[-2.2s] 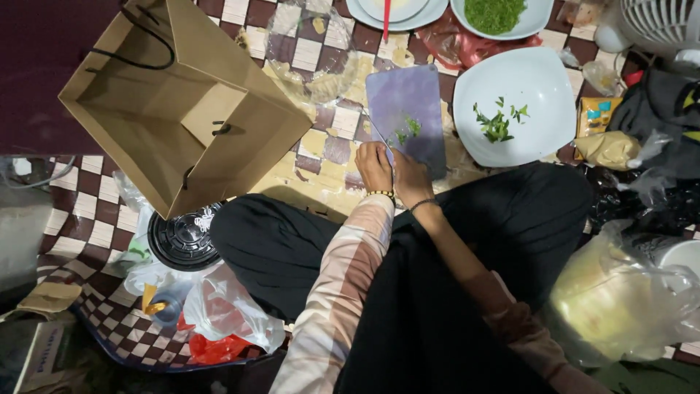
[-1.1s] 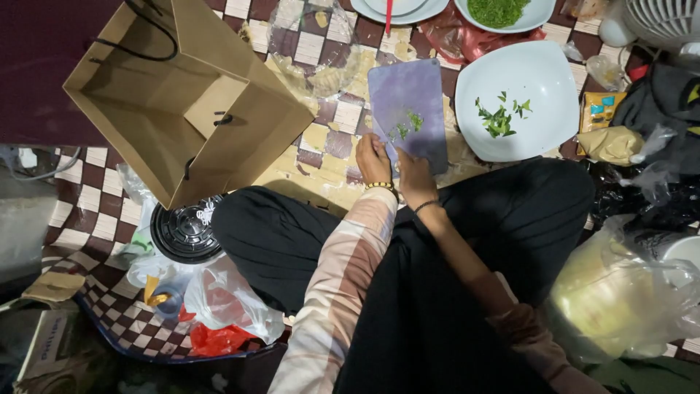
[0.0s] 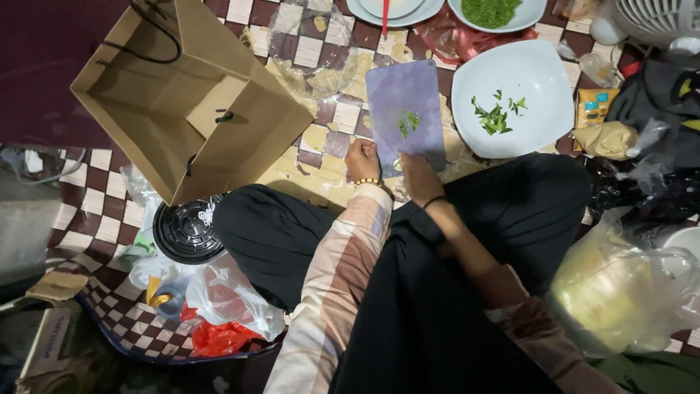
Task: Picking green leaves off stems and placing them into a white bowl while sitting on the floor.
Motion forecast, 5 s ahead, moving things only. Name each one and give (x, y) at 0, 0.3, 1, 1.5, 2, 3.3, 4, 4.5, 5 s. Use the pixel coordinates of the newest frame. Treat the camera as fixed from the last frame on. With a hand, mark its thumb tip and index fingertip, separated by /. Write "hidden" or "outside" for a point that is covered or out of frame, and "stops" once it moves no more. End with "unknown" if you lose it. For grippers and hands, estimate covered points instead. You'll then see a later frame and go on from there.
steel kitchen knife: (395, 142) (415, 132) (419, 134) (404, 152) stops
left hand: (374, 146)/(372, 147) (370, 149)/(368, 150) (405, 127)/(417, 107) (475, 108)/(482, 103) (483, 98)/(484, 96) (484, 101)/(488, 98) (483, 104)/(483, 100) (486, 108)/(486, 102) (471, 97)/(476, 93)
right hand: (403, 170)/(400, 154) (419, 148)/(416, 136) (419, 156)/(433, 128) (416, 169)/(421, 156) (511, 110)/(507, 110) (503, 101)/(505, 100) (490, 104)/(493, 101) (494, 106)/(495, 104) (503, 111)/(500, 108)

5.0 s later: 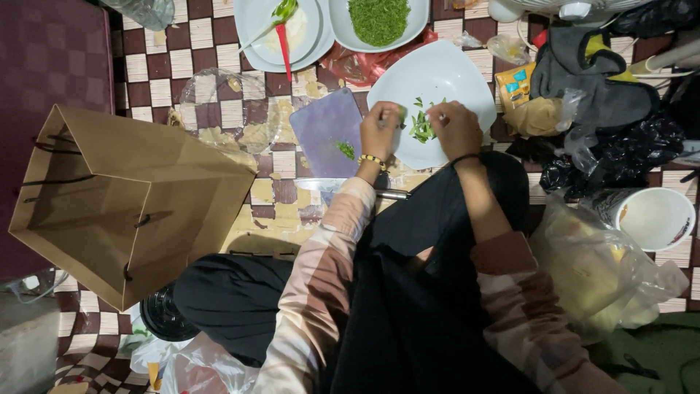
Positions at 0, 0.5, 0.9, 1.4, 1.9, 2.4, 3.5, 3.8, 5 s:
small bunch of green leaves: (400, 118) (386, 114) (400, 119) (403, 118) (407, 121) (370, 110) (397, 118) stops
left hand: (397, 114)/(400, 109) (382, 115)/(383, 114) (395, 120)/(396, 118) (400, 119)/(400, 120) (407, 123)/(404, 122) (366, 110)/(365, 109) (396, 122)/(395, 120) stops
right hand: (432, 118)/(430, 116) (416, 124)/(415, 125) (410, 123)/(414, 120) (407, 120)/(410, 117) (410, 123)/(413, 121) (408, 118)/(405, 108) (397, 122)/(398, 119) (405, 122)/(399, 119) (401, 120)/(399, 111)

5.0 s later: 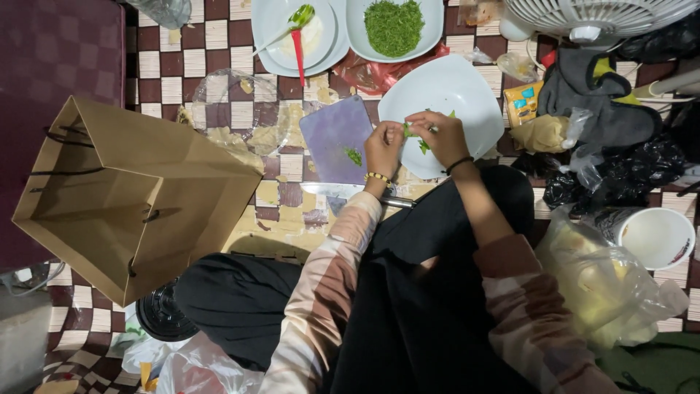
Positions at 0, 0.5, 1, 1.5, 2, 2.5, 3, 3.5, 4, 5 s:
small bunch of green leaves: (406, 130) (409, 133) (388, 128) (399, 131) (406, 131) (408, 132) (395, 124) (399, 131) (407, 130) (408, 136)
left hand: (401, 132)/(401, 129) (405, 132)/(404, 130) (383, 128)/(382, 125) (395, 134)/(395, 128) (402, 134)/(403, 130) (407, 134)/(408, 131) (389, 123)/(389, 119) (394, 132)/(394, 127) (404, 136)/(404, 131) (406, 137)/(406, 132)
right hand: (409, 129)/(408, 121) (412, 130)/(412, 128) (465, 107)/(462, 105) (434, 125)/(436, 125) (410, 133)/(412, 128) (413, 135)/(414, 130) (435, 146)/(436, 145) (428, 139)/(428, 139) (412, 135)/(415, 132) (414, 138)/(413, 132)

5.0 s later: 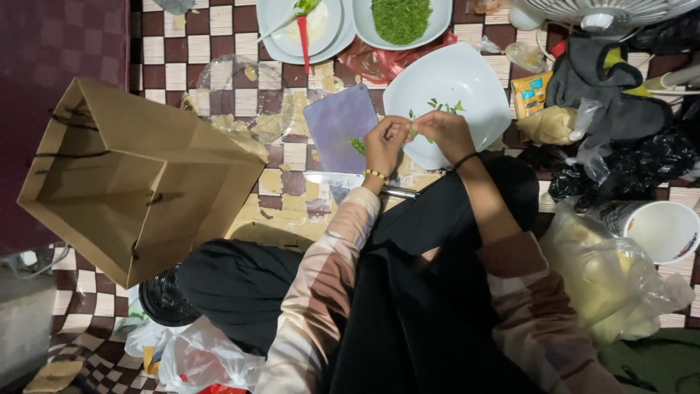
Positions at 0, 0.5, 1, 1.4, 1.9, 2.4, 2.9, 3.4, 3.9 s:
steel kitchen knife: (360, 184) (360, 184) (360, 184) (354, 186) (356, 167) (364, 160) (348, 164) stops
small bunch of green leaves: (411, 127) (356, 191) (351, 194) (335, 188) (319, 169) hidden hidden hidden hidden
left hand: (409, 128)/(410, 123) (350, 192)/(346, 185) (349, 194)/(346, 190) (333, 189)/(331, 182) (317, 167)/(313, 163) (342, 153)/(342, 159) (344, 158)/(345, 160) (340, 164)/(344, 163) (344, 167)/(346, 163)
right hand: (417, 129)/(416, 123) (359, 191)/(358, 187) (350, 195)/(356, 191) (362, 196)/(365, 181) (372, 182)/(371, 168) (379, 178)/(378, 167) (366, 189)/(362, 169) stops

